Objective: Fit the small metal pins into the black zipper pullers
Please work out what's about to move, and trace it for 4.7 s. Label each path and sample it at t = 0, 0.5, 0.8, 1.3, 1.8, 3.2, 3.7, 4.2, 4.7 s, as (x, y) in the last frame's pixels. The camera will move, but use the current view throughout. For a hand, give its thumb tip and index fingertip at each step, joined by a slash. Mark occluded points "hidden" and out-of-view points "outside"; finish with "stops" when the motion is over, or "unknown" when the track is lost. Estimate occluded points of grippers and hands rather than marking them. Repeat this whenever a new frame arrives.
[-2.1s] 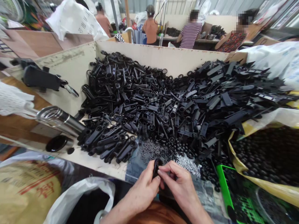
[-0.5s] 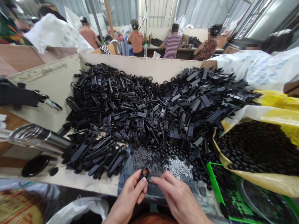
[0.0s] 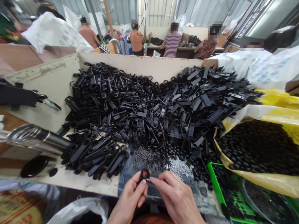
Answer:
black plastic puller with ring end: (143, 178) (142, 180) (143, 180) (150, 190) (143, 174) (137, 172) (144, 172) (146, 171) (147, 184)
flat black plastic lever piece: hidden hidden hidden hidden hidden (149, 182) (147, 177) (149, 175) (149, 190)
left hand: (147, 177)/(150, 175) (146, 178)/(148, 175) (148, 179)/(148, 176) (153, 189)/(155, 179) (146, 174)/(146, 165) (146, 167)/(139, 159) (145, 176)/(146, 159) (147, 167)/(148, 158) (154, 186)/(149, 165)
right hand: (159, 183)/(150, 181) (158, 186)/(147, 182) (157, 188)/(148, 186) (161, 199)/(159, 199) (175, 178)/(173, 172) (160, 189)/(150, 180) (154, 189)/(148, 180) (154, 187)/(148, 176) (156, 198)/(153, 187)

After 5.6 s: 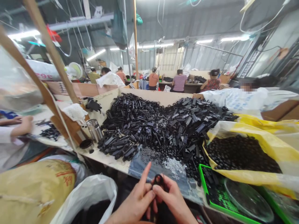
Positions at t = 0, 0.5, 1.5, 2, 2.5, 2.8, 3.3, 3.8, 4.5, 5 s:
black plastic puller with ring end: (156, 187) (135, 170) hidden hidden hidden hidden hidden hidden hidden hidden
flat black plastic lever piece: (140, 168) (133, 173) hidden hidden hidden hidden hidden hidden hidden hidden
black plastic puller with ring end: hidden hidden hidden (158, 140) (153, 144) (152, 148) (157, 155) (157, 163) (156, 174) (155, 183)
thin metal needle tool: hidden hidden (160, 140) (166, 144) (164, 129) (165, 130) (167, 151) (170, 161) hidden hidden
left hand: (157, 187)/(150, 163) (131, 171)/(135, 163) (120, 138)/(120, 135) (160, 136)/(157, 138) (158, 138)/(154, 140) (157, 143)/(156, 144) (162, 156)/(164, 157) (159, 168)/(164, 165) (160, 177)/(161, 182) (160, 186)/(164, 188)
right hand: (153, 184)/(154, 186) (137, 172)/(140, 162) (161, 144)/(160, 144) (161, 145)/(160, 151) (161, 133)/(162, 133) (164, 136)/(164, 134) (162, 151)/(158, 152) (162, 160)/(159, 160) (162, 171)/(158, 172) (163, 178)/(158, 181)

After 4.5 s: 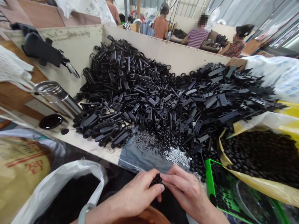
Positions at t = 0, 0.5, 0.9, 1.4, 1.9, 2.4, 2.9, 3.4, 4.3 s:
black plastic puller with ring end: (156, 181) (154, 192) (155, 193) (155, 215) (151, 170) (144, 170) (144, 169) (138, 157) (156, 154)
thin metal needle tool: hidden hidden hidden hidden (168, 171) (164, 166) (160, 161) hidden hidden
left hand: (162, 186)/(163, 191) (162, 199)/(164, 197) (164, 195)/(163, 200) (164, 218)/outside (148, 175)/(154, 162) (153, 175)/(149, 169) (152, 173)/(148, 170) (147, 158)/(144, 159) (152, 155)/(155, 157)
right hand: (167, 180)/(159, 179) (168, 192)/(159, 192) (166, 191)/(159, 187) (167, 216)/(160, 207) (155, 171)/(153, 159) (152, 165)/(145, 158) (152, 166)/(146, 159) (160, 154)/(158, 158) (167, 158)/(165, 162)

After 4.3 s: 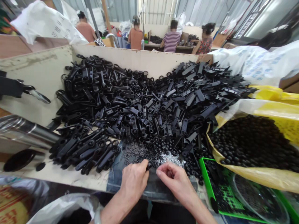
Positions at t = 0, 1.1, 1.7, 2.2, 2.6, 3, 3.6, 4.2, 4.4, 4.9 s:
black plastic puller with ring end: (148, 167) (133, 187) (137, 195) (136, 203) (138, 199) (140, 196) (138, 194) (135, 189) (136, 186) (136, 185)
thin metal needle tool: hidden (164, 181) (169, 187) hidden hidden hidden (152, 191) hidden hidden hidden
left hand: (144, 169)/(148, 170) (147, 180)/(145, 187) (149, 183)/(141, 194) (148, 193)/(147, 192) unknown
right hand: (158, 171)/(157, 175) (148, 182)/(147, 187) (152, 187)/(150, 186) (154, 190)/(153, 187) unknown

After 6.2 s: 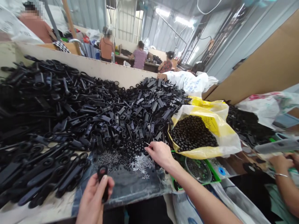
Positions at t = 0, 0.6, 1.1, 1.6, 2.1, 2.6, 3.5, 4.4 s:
black plastic puller with ring end: (104, 184) (113, 184) (112, 182) (106, 184) (113, 194) (114, 195) (111, 194) (113, 199)
flat black plastic lever piece: hidden (117, 188) (115, 189) (108, 189) (111, 201) (113, 203) (112, 201) (112, 205)
thin metal needle tool: (147, 144) hidden hidden hidden (123, 180) hidden hidden hidden
left hand: (112, 174)/(107, 174) (111, 180)/(116, 171) (114, 179)/(118, 176) (113, 175)/(114, 175) (118, 195)/(121, 182) (115, 192)/(119, 186) (110, 190)/(117, 185) (116, 193)/(120, 194)
right hand: (148, 146)/(150, 150) (120, 187)/(122, 199) (118, 186)/(118, 197) (122, 189)/(120, 197) (109, 192)/(112, 192) (112, 188)/(111, 195) (111, 199)/(115, 210) (116, 190)/(121, 191)

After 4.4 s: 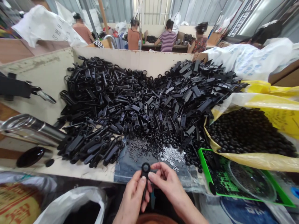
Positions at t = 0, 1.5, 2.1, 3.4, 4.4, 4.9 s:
black plastic puller with ring end: (145, 179) (143, 168) (125, 165) (81, 140) hidden hidden
flat black plastic lever piece: (144, 184) (141, 172) (124, 169) hidden hidden hidden
black plastic puller with ring end: hidden hidden hidden hidden (139, 160) (141, 167)
left hand: (148, 175)/(150, 176) (138, 175)/(141, 171) (123, 170)/(131, 173) (84, 140)/(79, 135) (141, 148)/(143, 150) (144, 155)/(146, 154)
right hand: (147, 172)/(151, 174) (142, 165)/(139, 164) (118, 163)/(123, 168) (134, 137)/(132, 141) (156, 154)/(154, 158) (155, 143)/(151, 138)

